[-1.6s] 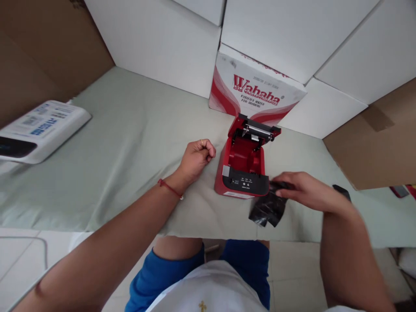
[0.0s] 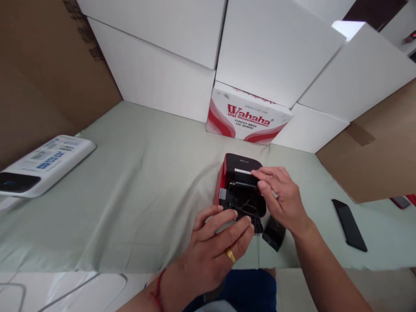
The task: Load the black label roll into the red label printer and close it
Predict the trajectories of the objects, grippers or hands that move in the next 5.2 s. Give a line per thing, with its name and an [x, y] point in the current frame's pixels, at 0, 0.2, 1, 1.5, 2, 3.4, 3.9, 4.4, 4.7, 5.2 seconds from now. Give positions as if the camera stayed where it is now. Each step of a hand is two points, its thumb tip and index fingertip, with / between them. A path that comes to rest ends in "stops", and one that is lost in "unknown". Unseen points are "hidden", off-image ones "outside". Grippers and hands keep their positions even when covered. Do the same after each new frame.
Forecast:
black label roll: [275, 232] [275, 232] [275, 232] [275, 232] [275, 232] [275, 232] [285, 237] [244, 198] [241, 200] [247, 203]
black label roll: [246, 208] [246, 206] [246, 206] [246, 206] [250, 198] [262, 223] stops
left hand: [237, 234]/[255, 230] [237, 223]/[251, 218] [223, 199]/[230, 181] [226, 183]/[222, 153] [224, 196]/[221, 150] [207, 183]/[206, 183] [207, 184]/[209, 184] [208, 187]/[216, 189] [228, 228]/[242, 209] [242, 223]/[251, 218]
right hand: [261, 182]/[250, 173] [258, 196]/[247, 186] [261, 201]/[248, 189] [277, 202]/[267, 183] [252, 199]/[246, 194] [293, 225]/[282, 213] [287, 222]/[282, 213] [247, 180]/[238, 177] [240, 180]/[239, 184] [240, 184]/[243, 190]

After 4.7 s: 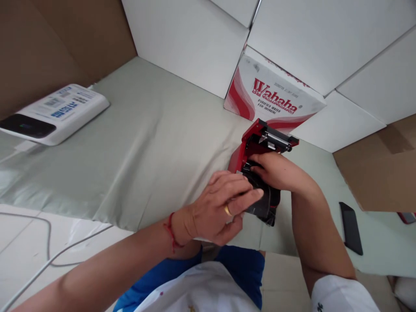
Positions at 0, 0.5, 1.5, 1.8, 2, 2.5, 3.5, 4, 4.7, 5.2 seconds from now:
red label printer with black lid: [255, 165] [255, 165] [256, 167] [260, 172] [265, 174] [265, 174] [266, 169] [262, 170] stops
black label roll: [258, 186] [261, 191] [257, 190] [259, 195] [255, 190] [255, 190] [256, 184] [281, 157] [289, 230] [289, 230]
black label roll: [272, 210] [272, 210] [272, 210] [272, 210] [272, 210] [272, 210] [272, 210] [272, 210] [272, 210] [275, 192]
left hand: [240, 211]/[260, 196] [256, 209]/[265, 207] [253, 212]/[264, 212] [247, 211]/[262, 210] [242, 199]/[264, 181] [239, 177]/[250, 161] [241, 178]/[245, 138] [229, 151]/[227, 150] [223, 170]/[223, 170] [224, 170]/[224, 171]
right hand: [254, 167]/[251, 170] [253, 170]/[254, 177] [281, 140]/[277, 128] [277, 173]/[267, 164] [272, 184]/[260, 175] [277, 187]/[262, 177] [264, 205]/[258, 197] [319, 152]/[311, 159] [309, 236]/[300, 226] [276, 185]/[273, 177]

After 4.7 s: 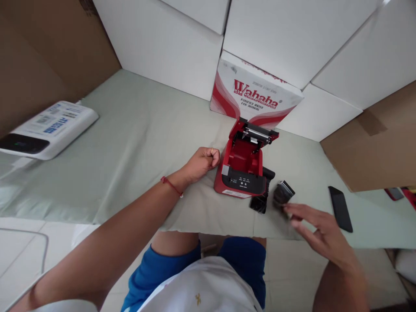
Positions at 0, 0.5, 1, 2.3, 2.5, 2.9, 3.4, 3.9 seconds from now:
black label roll: [263, 192] [264, 182] [251, 182] [249, 177] [246, 178] stops
left hand: [212, 166]/[213, 166] [213, 166]/[213, 167] [212, 167]/[215, 167] [239, 190]/[248, 173] [238, 193]/[248, 184] [236, 192]/[246, 186] [224, 177]/[234, 150] [225, 169]/[226, 142]
right hand: [295, 217]/[287, 209] [266, 176]/[263, 169] [258, 173]/[248, 166] [245, 163]/[236, 165] [252, 155]/[240, 155] [267, 142]/[260, 132] [257, 174]/[250, 169] [255, 189]/[255, 170]

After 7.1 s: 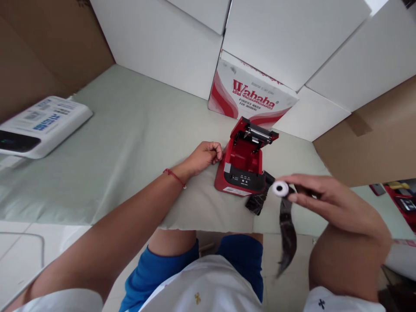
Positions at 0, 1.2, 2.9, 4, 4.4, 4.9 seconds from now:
black label roll: [286, 199] [243, 179] [253, 181] [278, 170] [306, 181] [280, 199]
left hand: [215, 159]/[220, 159] [217, 154]/[221, 153] [232, 166]/[237, 136] [221, 148]/[220, 147] [229, 188]/[235, 163] [232, 189]/[239, 170]
right hand: [284, 195]/[270, 186] [247, 201]/[247, 183] [263, 190]/[257, 184] [291, 167]/[294, 155] [327, 181]/[324, 175] [284, 198]/[275, 191]

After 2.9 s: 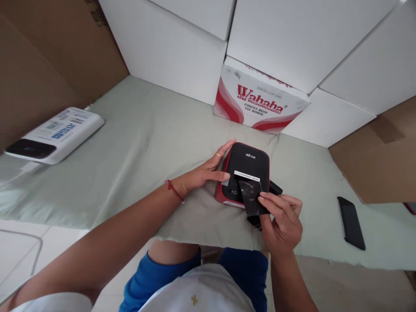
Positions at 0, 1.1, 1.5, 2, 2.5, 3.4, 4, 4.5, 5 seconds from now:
black label roll: [252, 195] [282, 184] [317, 198] [285, 216] [295, 198] stops
black label roll: [274, 190] [274, 190] [274, 190] [274, 190] [284, 234] [250, 188] [250, 192] [250, 192] [248, 198]
left hand: [231, 177]/[239, 143] [221, 156]/[221, 155] [228, 200]/[234, 173] [231, 200]/[238, 181] [230, 203]/[235, 183] [242, 204]/[252, 201] [239, 198]/[251, 180] [231, 185]/[242, 165] [219, 187]/[238, 184]
right hand: [265, 204]/[257, 199] [297, 182]/[302, 167] [343, 199]/[340, 192] [291, 213]/[280, 204] [286, 229]/[268, 216] [264, 146]/[257, 140] [262, 189]/[252, 177] [268, 191]/[254, 177] [249, 210]/[252, 200]

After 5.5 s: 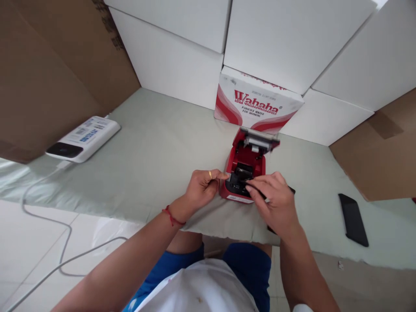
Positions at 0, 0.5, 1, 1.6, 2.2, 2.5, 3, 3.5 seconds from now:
black label roll: [291, 192] [291, 192] [291, 192] [281, 201] [276, 209] [273, 204] [243, 184] [241, 187]
black label roll: [243, 179] [275, 156] [283, 178] [259, 211] stops
right hand: [249, 186]/[245, 184] [350, 145]/[343, 167] [304, 191]/[300, 185] [286, 183]/[281, 182] [276, 198]/[271, 194] [272, 200]/[263, 193] [243, 168]/[244, 175] [243, 160]/[240, 161]

